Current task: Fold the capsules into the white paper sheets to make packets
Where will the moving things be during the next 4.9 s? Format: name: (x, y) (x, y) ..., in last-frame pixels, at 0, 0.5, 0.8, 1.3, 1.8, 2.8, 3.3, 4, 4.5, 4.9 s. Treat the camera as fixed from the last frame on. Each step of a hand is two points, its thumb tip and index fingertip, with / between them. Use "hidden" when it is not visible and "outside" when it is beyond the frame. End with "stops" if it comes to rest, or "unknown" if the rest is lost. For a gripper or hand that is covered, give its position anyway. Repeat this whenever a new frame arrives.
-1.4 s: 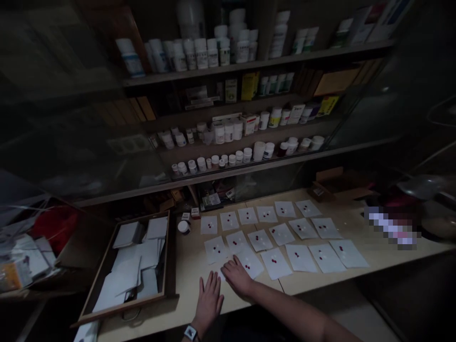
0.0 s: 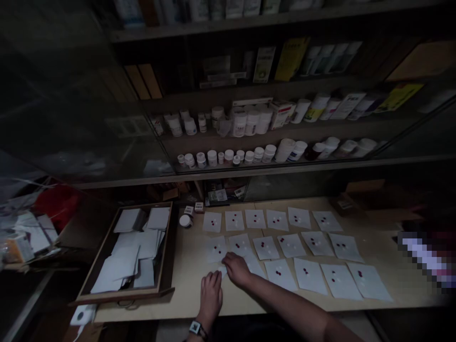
white paper capsule packet: (222, 271) (223, 271) (236, 228) (235, 207) stops
white paper sheet with capsules: (216, 249) (216, 249) (216, 249) (216, 249) (216, 249) (215, 268) (212, 269) (210, 272) (214, 272) (216, 270)
left hand: (215, 286)/(222, 273) (217, 286)/(223, 273) (213, 268)/(216, 260) (209, 277)/(213, 270) (212, 274)/(214, 261) (212, 299)/(216, 288) (210, 297)/(214, 292) (210, 295)/(213, 291) (211, 290)/(213, 289) (213, 287)/(215, 286)
right hand: (226, 265)/(223, 267) (226, 273)/(223, 270) (239, 232)/(236, 229) (238, 207)/(237, 206) (249, 255)/(242, 253) (227, 283)/(225, 280) (222, 277)/(219, 275) (220, 274)/(214, 270) unknown

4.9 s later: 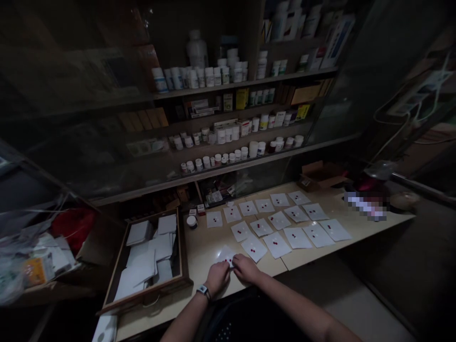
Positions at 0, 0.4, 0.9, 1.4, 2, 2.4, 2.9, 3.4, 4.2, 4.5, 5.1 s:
left hand: (228, 272)/(229, 272) (226, 272)/(229, 275) (222, 262)/(224, 265) (221, 258)/(224, 258) (227, 270)/(231, 260) (229, 274)/(230, 259) (226, 274)/(226, 255) (229, 272)/(231, 273) (226, 272)/(230, 273) (227, 271)/(230, 272) (227, 268)/(232, 270)
right hand: (236, 270)/(234, 268) (234, 269)/(235, 271) (235, 260)/(235, 263) (234, 256)/(232, 256) (233, 259)/(229, 256) (236, 269)/(228, 259) (235, 270)/(230, 263) (234, 265)/(230, 262) (237, 269)/(231, 263) (235, 266)/(232, 264) (233, 262)/(232, 263)

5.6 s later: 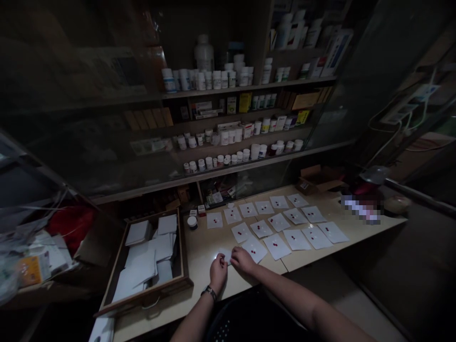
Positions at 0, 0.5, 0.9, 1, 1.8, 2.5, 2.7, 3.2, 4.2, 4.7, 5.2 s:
white paper sheet with capsules: (226, 256) (225, 256) (226, 258) (226, 258) (226, 259) (226, 259) (228, 259) (225, 257) (227, 261) (229, 265) (230, 267)
left hand: (224, 263)/(226, 258) (223, 263)/(224, 254) (224, 272)/(229, 262) (224, 272)/(228, 261) (225, 268)/(226, 268) (232, 279)/(229, 260) (230, 276)/(230, 260) (221, 258)/(220, 252) (224, 263)/(227, 263) (225, 268)/(228, 270) (227, 278)/(231, 267)

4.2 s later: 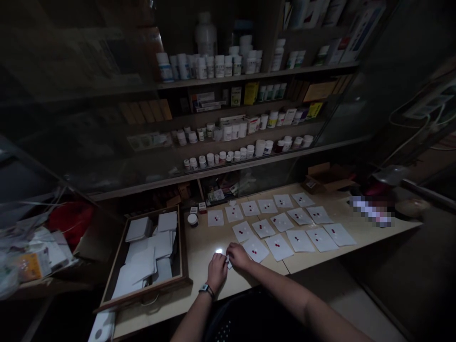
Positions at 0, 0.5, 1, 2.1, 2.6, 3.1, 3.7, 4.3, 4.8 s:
left hand: (224, 262)/(227, 262) (224, 267)/(228, 269) (227, 277)/(231, 266) (230, 280)/(233, 272) (232, 281)/(235, 268) (232, 283)/(234, 268) (231, 282)/(233, 266) (227, 281)/(229, 264) (228, 281)/(229, 264)
right hand: (231, 255)/(226, 256) (232, 259)/(230, 260) (233, 264)/(232, 266) (236, 274)/(231, 258) (238, 259)/(234, 259) unknown

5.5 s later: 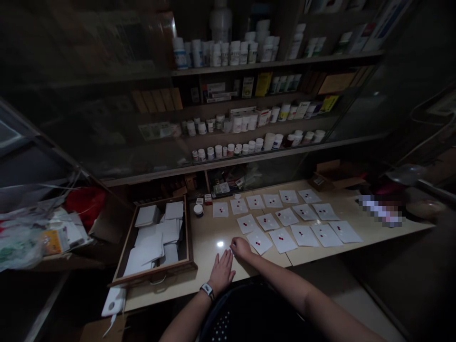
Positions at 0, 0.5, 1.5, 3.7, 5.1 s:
left hand: (234, 271)/(233, 253) (234, 268)/(232, 251) (228, 244)/(226, 249) (230, 253)/(226, 252) (241, 271)/(238, 255)

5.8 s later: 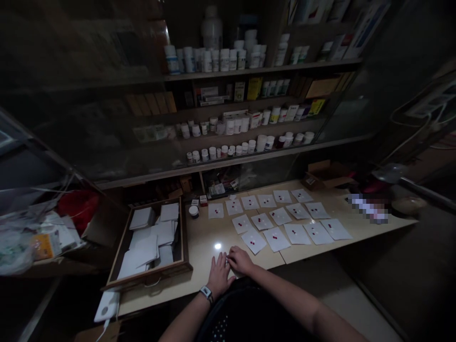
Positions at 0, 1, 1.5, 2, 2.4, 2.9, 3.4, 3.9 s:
white paper sheet with capsules: (227, 260) (229, 258) (224, 251) (226, 253) stops
left hand: (236, 278)/(231, 260) (228, 274)/(231, 263) (226, 268)/(230, 262) (223, 260)/(225, 258) stops

